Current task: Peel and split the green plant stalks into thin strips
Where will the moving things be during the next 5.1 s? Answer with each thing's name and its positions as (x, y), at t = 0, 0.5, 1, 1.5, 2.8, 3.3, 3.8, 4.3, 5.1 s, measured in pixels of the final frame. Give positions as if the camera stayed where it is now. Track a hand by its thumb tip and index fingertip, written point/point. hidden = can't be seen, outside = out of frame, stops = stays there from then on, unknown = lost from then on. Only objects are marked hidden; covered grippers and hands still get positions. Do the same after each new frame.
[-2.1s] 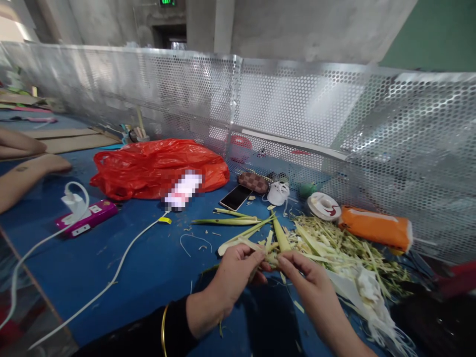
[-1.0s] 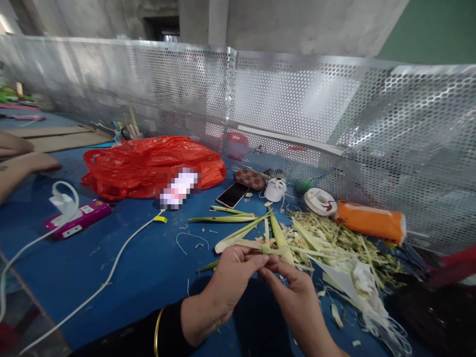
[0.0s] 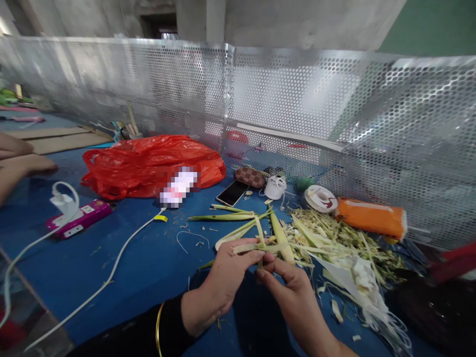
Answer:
pale green folded plant strips: (262, 249) (266, 254) (266, 253) (268, 268) (262, 252) (268, 248) (261, 247) (256, 252) (260, 255)
left hand: (265, 251)/(266, 240) (273, 254)/(271, 253) (271, 249)/(266, 261) (274, 268)/(274, 277) (263, 244)/(269, 249) (275, 249)/(264, 240) (274, 250)/(271, 265) (268, 253)/(261, 262) (271, 260)/(265, 266)
right hand: (259, 269)/(265, 288) (272, 250)/(274, 260) (271, 250)/(270, 259) (273, 252)/(275, 264) (274, 254)/(270, 265) (277, 252)/(272, 260) (272, 262)/(263, 270) (273, 263)/(268, 275) (269, 263)/(263, 256)

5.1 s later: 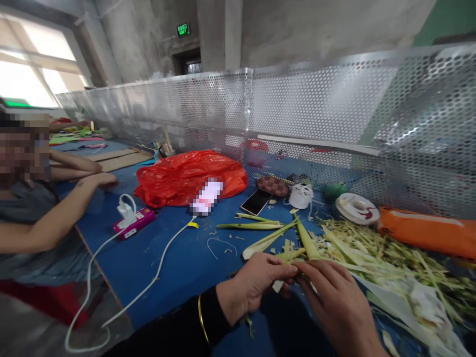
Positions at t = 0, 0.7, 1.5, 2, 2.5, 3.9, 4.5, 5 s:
left hand: (302, 272)/(295, 278) (302, 264)/(296, 274) (294, 256)/(288, 266) (299, 263)/(298, 273) (295, 261)/(292, 273) (294, 257)/(296, 262) (296, 261)/(300, 264) (294, 264)/(298, 266)
right hand: (299, 275)/(292, 267) (296, 271)/(292, 271) (295, 270)/(293, 266) (294, 271)/(293, 271) (296, 269)/(292, 269) (298, 267)/(292, 272) (309, 277)/(294, 269) (299, 268)/(292, 269)

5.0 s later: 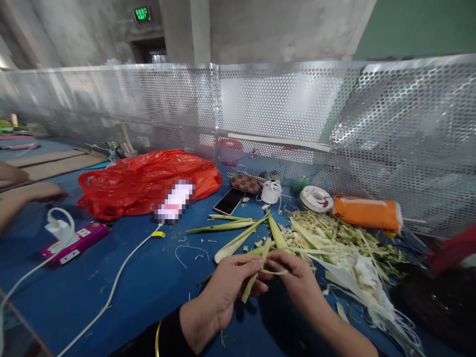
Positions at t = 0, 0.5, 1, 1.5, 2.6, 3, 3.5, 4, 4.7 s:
pale green folded plant strips: (262, 264) (266, 281) (269, 279) (267, 281) (259, 256) (259, 253) (260, 257) (266, 274) (259, 255)
left hand: (265, 259)/(269, 261) (272, 282)/(272, 282) (273, 288)/(279, 276) (275, 301)/(284, 311) (267, 260)/(265, 249) (267, 258)/(268, 248) (266, 256)/(263, 256) (277, 273)/(278, 281) (262, 257)/(262, 254)
right hand: (269, 263)/(263, 264) (269, 261)/(272, 275) (282, 248)/(275, 243) (268, 269)/(269, 278) (259, 278)/(267, 298) (269, 257)/(270, 261) (269, 256)/(268, 263) (271, 255)/(277, 271) (272, 254)/(267, 260)

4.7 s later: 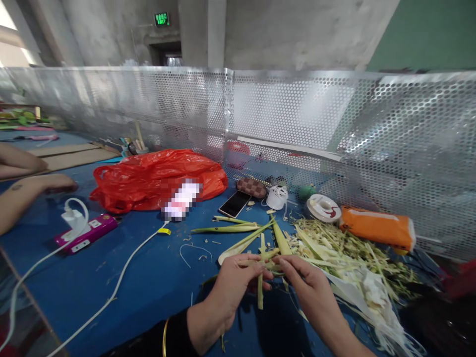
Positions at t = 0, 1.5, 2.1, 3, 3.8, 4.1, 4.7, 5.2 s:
pale green folded plant strips: (264, 260) (270, 262) (270, 262) (269, 262) (272, 266) (273, 272) (273, 279) (268, 265)
left hand: (267, 262)/(267, 259) (280, 265)/(289, 268) (279, 301)/(294, 298) (277, 264)/(282, 260) (278, 269)/(283, 266) (281, 275)/(289, 277) (280, 282)/(289, 287) (274, 262)/(275, 262)
right hand: (278, 260)/(272, 265) (277, 276)/(268, 277) (271, 282)/(261, 280) (287, 277)/(271, 271) (290, 265)/(276, 262) (288, 272)/(275, 269) (285, 270)/(273, 272) (278, 284)/(263, 286)

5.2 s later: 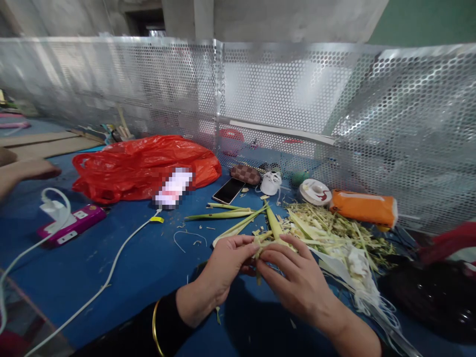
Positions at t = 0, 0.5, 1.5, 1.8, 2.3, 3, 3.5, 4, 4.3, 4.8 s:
pale green folded plant strips: (260, 248) (267, 252) (266, 243) (263, 245) (264, 249) (263, 250) (263, 252) (267, 269) (271, 265) (271, 272)
left hand: (265, 245)/(267, 245) (270, 254)/(273, 257) (261, 243)/(262, 245) (265, 249)/(266, 251) (265, 253)/(261, 251) (265, 255)/(266, 252) (265, 258)/(269, 256) (258, 273)/(268, 282) (265, 278)/(270, 288) (280, 272)/(277, 285)
right hand: (269, 264)/(255, 267) (273, 248)/(274, 258) (281, 240)/(270, 237) (271, 250)/(268, 253) (270, 248)/(271, 257) (268, 250)/(270, 253) (269, 247)/(269, 254) (266, 257)/(271, 269) (271, 253)/(276, 265) (270, 252)/(271, 259)

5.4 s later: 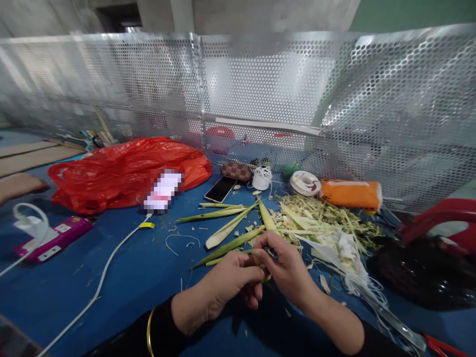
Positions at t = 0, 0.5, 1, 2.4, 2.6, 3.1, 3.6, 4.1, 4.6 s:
pale green folded plant strips: (264, 268) (251, 245) (252, 247) (249, 241) (249, 241) (247, 242) (248, 250) (250, 249) (255, 264)
left hand: (266, 274)/(264, 286) (256, 243)/(260, 258) (253, 238)/(257, 253) (260, 248)/(259, 240) (259, 246)/(257, 240) (251, 238)/(247, 230) (263, 249)/(255, 243) (259, 248)/(253, 245) (264, 256)/(265, 268)
right hand: (259, 247)/(260, 254) (258, 246)/(257, 257) (258, 243)/(257, 242) (253, 251)/(254, 265) (254, 253)/(261, 270) (251, 255)/(256, 272) (254, 244)/(258, 253) (259, 241)/(262, 250) (255, 246)/(259, 254)

